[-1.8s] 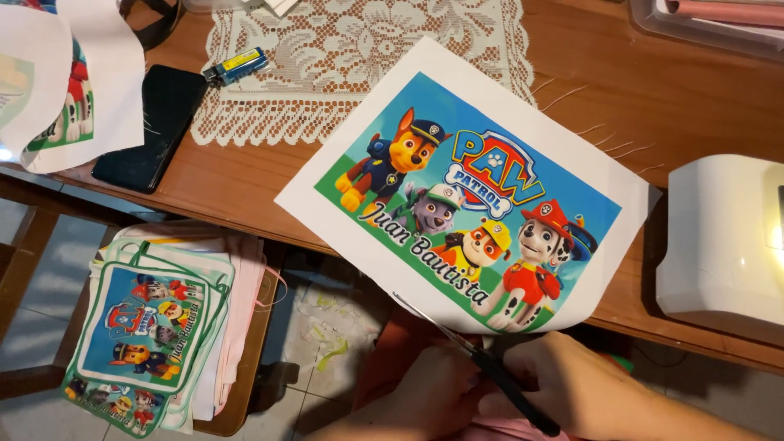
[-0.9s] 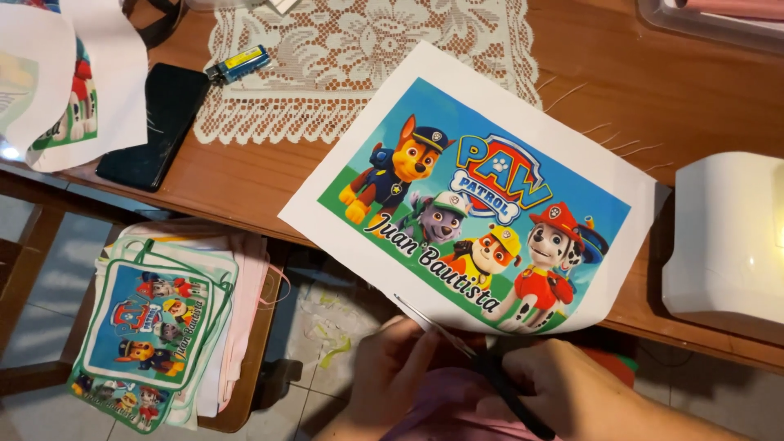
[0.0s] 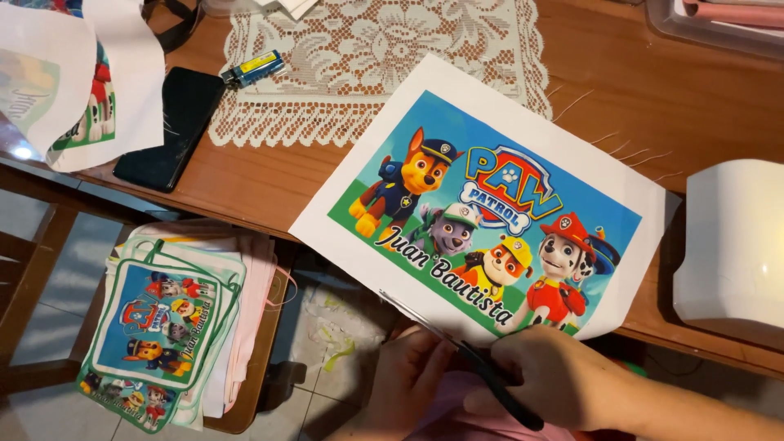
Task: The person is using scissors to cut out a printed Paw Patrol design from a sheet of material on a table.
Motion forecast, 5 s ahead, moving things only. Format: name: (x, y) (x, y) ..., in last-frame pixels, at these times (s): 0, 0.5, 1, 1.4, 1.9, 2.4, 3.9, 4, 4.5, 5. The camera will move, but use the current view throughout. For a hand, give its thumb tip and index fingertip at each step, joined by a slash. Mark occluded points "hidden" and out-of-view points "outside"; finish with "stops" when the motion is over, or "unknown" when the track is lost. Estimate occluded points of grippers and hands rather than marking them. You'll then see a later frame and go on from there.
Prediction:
Paw Patrol printed fabric sheet: (485, 217) (487, 218) (487, 218) (490, 221) (490, 224) (490, 224) (497, 227) stops
black-handled scissors: (463, 349) (456, 344) (450, 339) (448, 340) (439, 337) (432, 332) (404, 318) (401, 315) (391, 312) (379, 309)
left hand: (448, 343)/(457, 363) (454, 347)/(449, 366) (455, 348)/(457, 364) (459, 352)/(458, 367) (464, 354)/(481, 357) (468, 360)/(480, 349) (469, 366)/(485, 376) (468, 367)/(481, 378) (469, 364)/(485, 357) (469, 360)/(482, 360)
right hand: (472, 404)/(518, 397) (466, 397)/(506, 392) (462, 393)/(500, 389) (458, 391)/(498, 386) (457, 384)/(490, 385) (445, 380)/(478, 382) (419, 366)/(471, 361) (413, 363)/(468, 359) (391, 363)/(462, 347) (379, 362)/(450, 349)

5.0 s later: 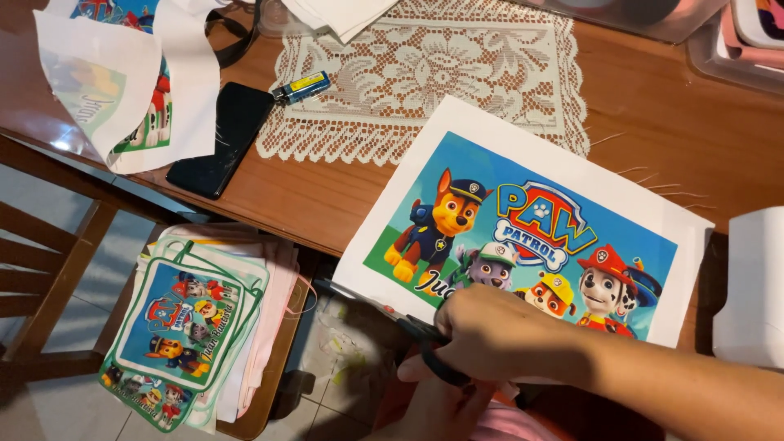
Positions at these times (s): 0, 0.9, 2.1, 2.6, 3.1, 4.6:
Paw Patrol printed fabric sheet: (519, 252) (518, 254) (521, 229) (468, 172) (482, 175) (511, 167)
black-handled scissors: (405, 322) (393, 320) (511, 187) (434, 122) hidden (519, 393)
left hand: (488, 381)/(501, 382) (499, 382)/(508, 392) (308, 299)/(311, 285) (435, 300)/(427, 247) (466, 292)/(471, 241) (479, 335)/(482, 328)
right hand: (403, 374)/(476, 367) (392, 375)/(463, 346) (504, 230)/(552, 210) (440, 164)/(481, 133) (475, 361)/(459, 366) (513, 439)/outside

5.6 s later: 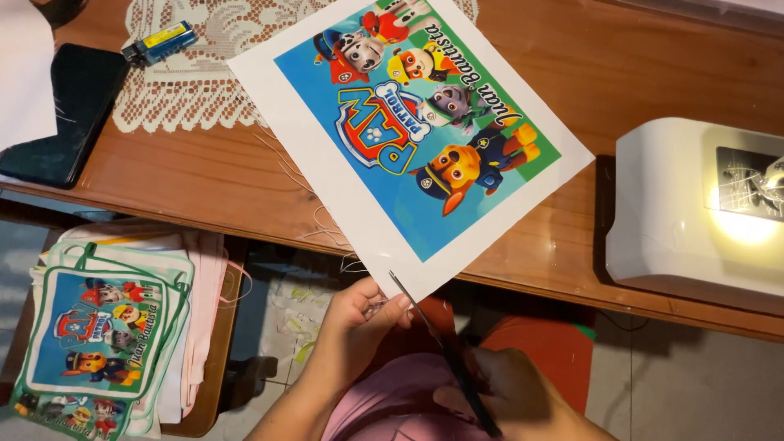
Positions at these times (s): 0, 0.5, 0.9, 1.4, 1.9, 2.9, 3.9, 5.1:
Paw Patrol printed fabric sheet: (414, 120) (415, 123) (420, 126) (419, 135) (420, 145) (421, 159) (425, 170) (427, 181)
left hand: (405, 299)/(408, 310) (411, 303)/(410, 317) (423, 318)/(423, 325) (423, 324)/(423, 333) (426, 336)/(426, 348) (433, 349)/(436, 359) (404, 319)/(417, 339) (413, 335)/(422, 348)
right hand: (441, 394)/(461, 396) (444, 396)/(468, 408) (444, 396)/(470, 401) (447, 398)/(468, 405) (445, 399)/(470, 400) (443, 396)/(481, 401) (444, 397)/(478, 402) (433, 387)/(450, 377)

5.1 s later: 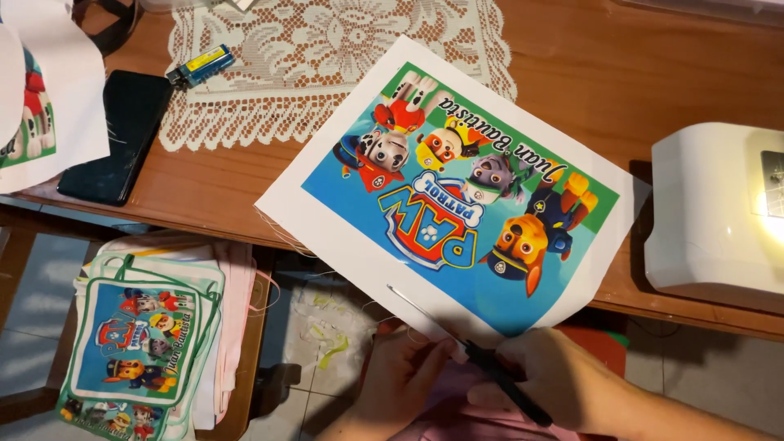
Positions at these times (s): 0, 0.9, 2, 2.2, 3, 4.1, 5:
Paw Patrol printed fabric sheet: (458, 191) (461, 197) (465, 201) (465, 204) (468, 207) (470, 212) (473, 213)
black-handled scissors: (468, 349) (453, 341) (441, 332) (434, 329) (439, 334) (415, 320) (405, 313)
left hand: (448, 344)/(458, 357) (454, 353)/(470, 346) (460, 367)/(475, 357) (462, 365)/(484, 355) (385, 315)/(387, 338) (395, 319)/(408, 340) (396, 319)/(409, 339)
right hand: (470, 397)/(486, 387) (461, 394)/(508, 387) (451, 380)/(501, 380) (442, 381)/(497, 372) (437, 382)/(493, 380) (419, 374)/(475, 360) (411, 362)/(464, 356)

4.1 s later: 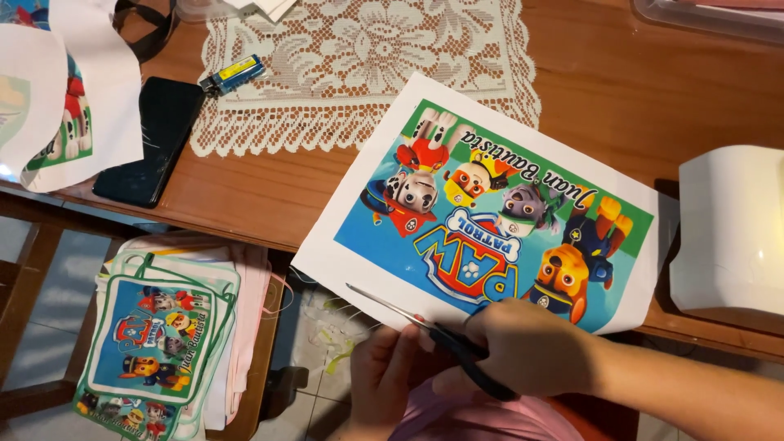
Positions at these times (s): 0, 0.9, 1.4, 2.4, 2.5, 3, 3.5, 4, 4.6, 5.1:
Paw Patrol printed fabric sheet: (491, 225) (494, 227) (495, 226) (495, 227) (495, 227) (499, 228) (500, 231) (500, 234) (502, 233) (488, 195)
black-handled scissors: (434, 332) (424, 325) (411, 319) (397, 314) (395, 314) (387, 309) (375, 307) (365, 304) (355, 296) (388, 155)
left hand: (412, 330)/(425, 351) (414, 330)/(426, 350) (422, 335)/(420, 363) (416, 343)/(417, 363) (416, 342)/(415, 363) (418, 344)/(422, 368) (424, 342)/(434, 360) (429, 344)/(445, 358) (432, 342)/(452, 347) (301, 333)/(300, 347)
right hand: (437, 388)/(493, 375) (429, 375)/(483, 371) (413, 374)/(478, 363) (400, 360)/(455, 359) (399, 361)/(454, 360) (389, 355)/(450, 354) (403, 343)/(442, 342) (401, 335)/(430, 343) (362, 348)/(416, 342) (416, 187)/(436, 157)

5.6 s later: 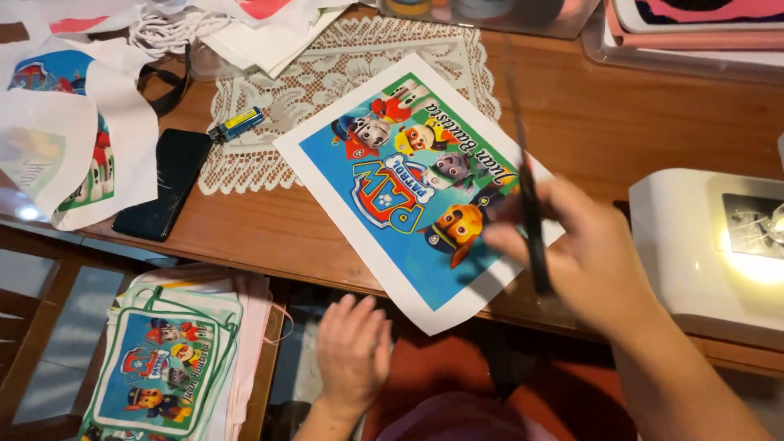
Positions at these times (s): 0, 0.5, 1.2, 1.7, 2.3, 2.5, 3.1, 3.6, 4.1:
Paw Patrol printed fabric sheet: (416, 184) (431, 193) (439, 223) (439, 222) (440, 225) (441, 227) (441, 228) (444, 231) (424, 208)
black-handled scissors: (529, 196) (556, 313) (509, 321) (513, 325) (514, 331) (517, 332) (524, 334) (539, 382) (564, 393)
left hand: (381, 326)/(379, 316) (455, 316)/(459, 295) (461, 326)/(463, 326) (462, 334)/(470, 322) (462, 335)/(469, 324) (461, 339)/(461, 328) (469, 349)/(467, 331) (464, 345)/(455, 341) (381, 209)/(400, 172)
right hand: (487, 238)/(502, 221) (551, 371)/(574, 322) (509, 367)/(559, 327) (522, 366)/(569, 348) (523, 379)/(570, 348) (530, 374)/(576, 351) (545, 371)/(592, 344) (592, 393)/(604, 377) (595, 402)/(603, 414)

